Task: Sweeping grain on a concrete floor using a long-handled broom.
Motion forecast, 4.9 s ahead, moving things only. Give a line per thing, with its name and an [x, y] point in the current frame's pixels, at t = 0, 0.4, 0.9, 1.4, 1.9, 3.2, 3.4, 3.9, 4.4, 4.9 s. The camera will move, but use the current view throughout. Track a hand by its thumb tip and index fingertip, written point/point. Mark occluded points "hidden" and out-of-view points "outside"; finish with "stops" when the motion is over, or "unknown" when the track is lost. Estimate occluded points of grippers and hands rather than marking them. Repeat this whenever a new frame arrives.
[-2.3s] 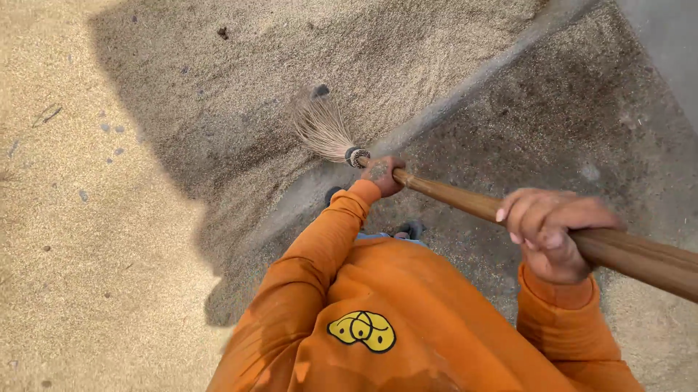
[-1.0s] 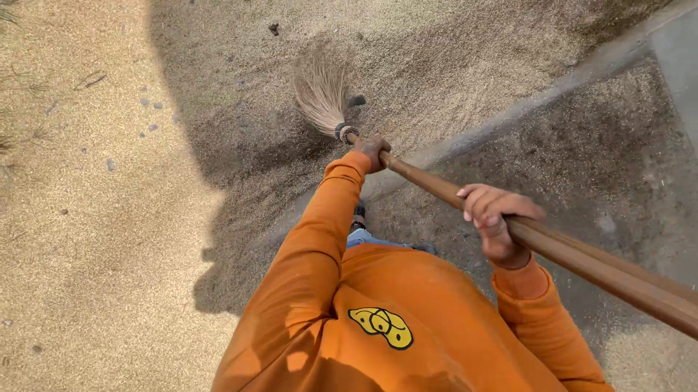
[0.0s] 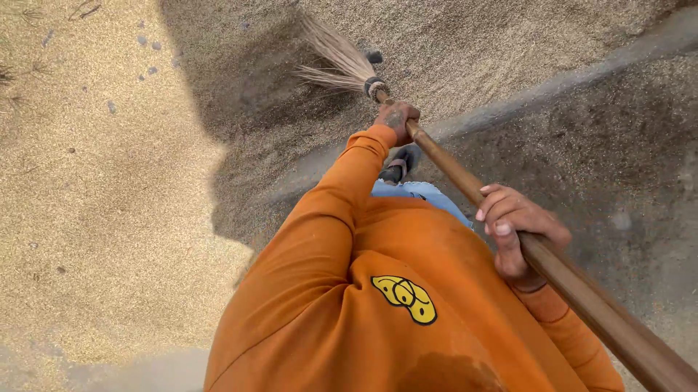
long bamboo-handled broom: [445, 161] [554, 123] [333, 113] [354, 95] [442, 87] [433, 33] [391, 3] [242, 94] [368, 99] [441, 73]
left hand: [414, 131]/[413, 126] [529, 80]/[527, 66] [291, 117]/[287, 111] [318, 96]/[313, 92] [439, 72]/[444, 53] [443, 25]/[449, 6] outside [222, 116]/[210, 115] [345, 92]/[345, 84] [416, 57]/[417, 45]
right hand: [505, 222]/[504, 226] [653, 313]/[680, 314] [375, 108]/[376, 111] [409, 85]/[409, 95] [464, 239]/[470, 238] [402, 109]/[420, 130] [415, 46]/[423, 70] [251, 39]/[261, 49] [390, 87]/[392, 100] [515, 185]/[507, 194]

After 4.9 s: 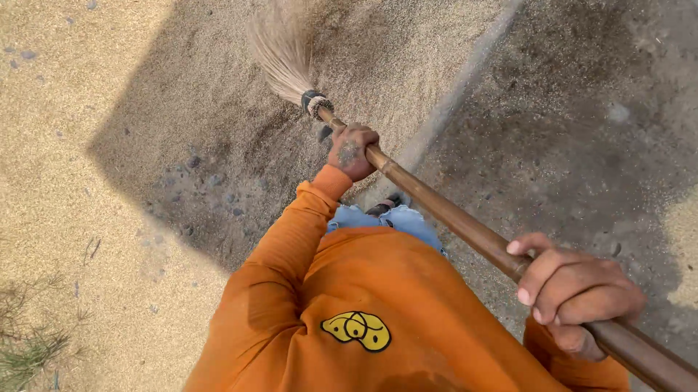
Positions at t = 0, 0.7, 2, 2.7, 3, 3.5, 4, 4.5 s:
long bamboo-handled broom: [417, 189] [310, 158] [250, 168] [276, 107] [199, 162] [223, 174] [321, 76] [202, 138]
left hand: [377, 157]/[372, 149] [299, 152]/[294, 148] [243, 180]/[235, 176] [285, 92]/[284, 84] [197, 181]/[191, 178] [229, 177]/[219, 178] [327, 67]/[327, 56] [204, 163]/[199, 160]
right hand: [559, 321]/[553, 310] [309, 174]/[323, 176] [233, 157]/[243, 162] [221, 142]/[249, 142] [170, 134]/[180, 140] [173, 160]/[190, 166] [328, 115]/[333, 131] [174, 86]/[177, 98]

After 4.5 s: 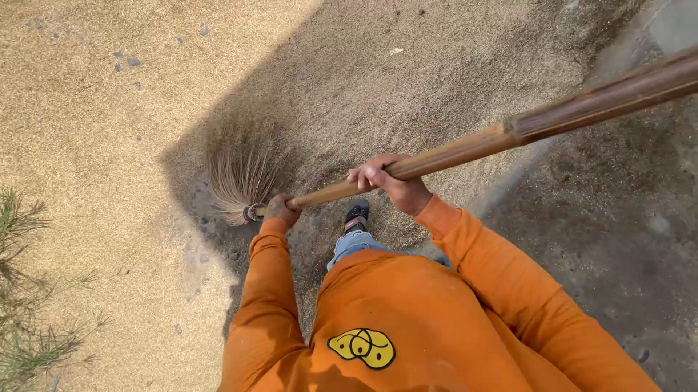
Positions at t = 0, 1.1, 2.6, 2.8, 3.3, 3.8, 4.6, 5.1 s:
long bamboo-handled broom: [333, 192] [470, 185] [426, 192] [484, 206] [357, 168] [318, 175] [489, 125] [322, 171]
left hand: [302, 202]/[296, 198] [445, 154]/[451, 146] [392, 177]/[389, 171] [447, 174]/[447, 167] [322, 166]/[319, 159] [272, 191]/[261, 197] [456, 117]/[455, 107] [290, 179]/[285, 176]
right hand: [373, 166]/[370, 176] [555, 272]/[549, 270] [479, 198]/[475, 205] [581, 275]/[573, 276] [412, 156]/[405, 164] [395, 118]/[393, 131] [634, 166]/[608, 184] [368, 146]/[365, 157]

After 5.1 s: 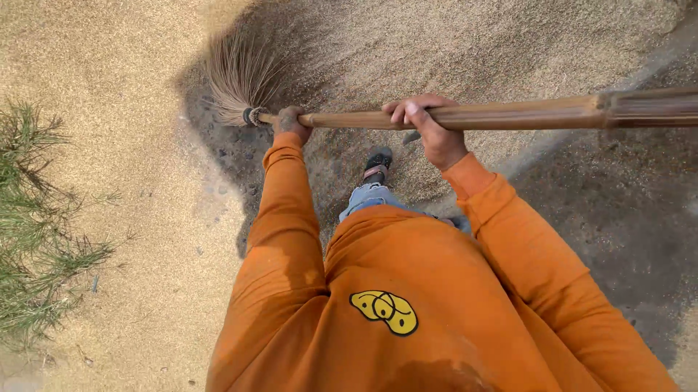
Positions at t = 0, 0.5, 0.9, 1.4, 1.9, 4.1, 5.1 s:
long bamboo-handled broom: [349, 120] [386, 167] [517, 180] [466, 240] [578, 313] [444, 387] outside
left hand: [312, 121]/[307, 116] [341, 176]/[335, 175] [478, 145]/[474, 140] [419, 214]/[412, 209] [521, 237]/[516, 234] [456, 351]/[462, 351] [602, 354]/[617, 350]
right hand: [411, 107]/[404, 119] [513, 125]/[500, 142] outside/[694, 360] [658, 321]/[630, 322] outside unknown

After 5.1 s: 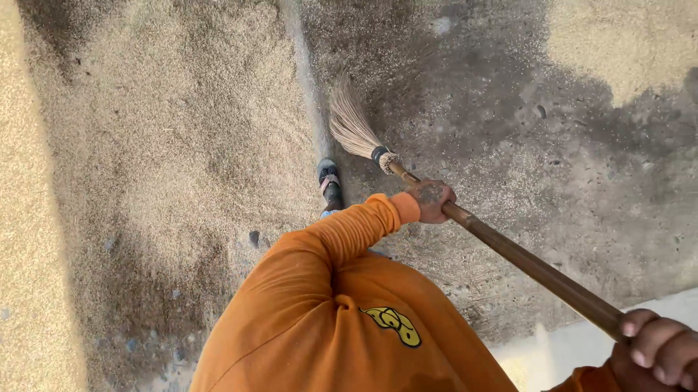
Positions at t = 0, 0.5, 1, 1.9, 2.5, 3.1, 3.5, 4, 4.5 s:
long bamboo-handled broom: [493, 238] [386, 112] outside outside outside outside outside outside outside
left hand: [448, 215]/[450, 200] [347, 136]/[341, 129] [409, 28]/[403, 22] outside outside outside outside outside outside
right hand: [696, 367]/[677, 375] [487, 62]/[479, 78] outside outside outside outside outside outside outside

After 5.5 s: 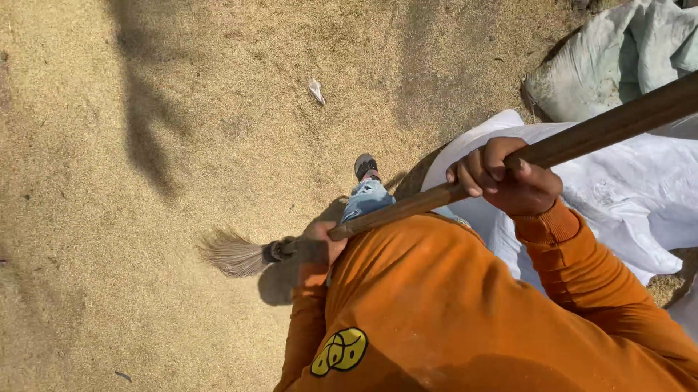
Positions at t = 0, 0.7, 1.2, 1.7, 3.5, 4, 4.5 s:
long bamboo-handled broom: [382, 217] outside outside outside outside outside outside
left hand: [348, 232]/[339, 236] outside outside outside outside outside outside
right hand: [529, 163]/[511, 179] outside outside outside unknown

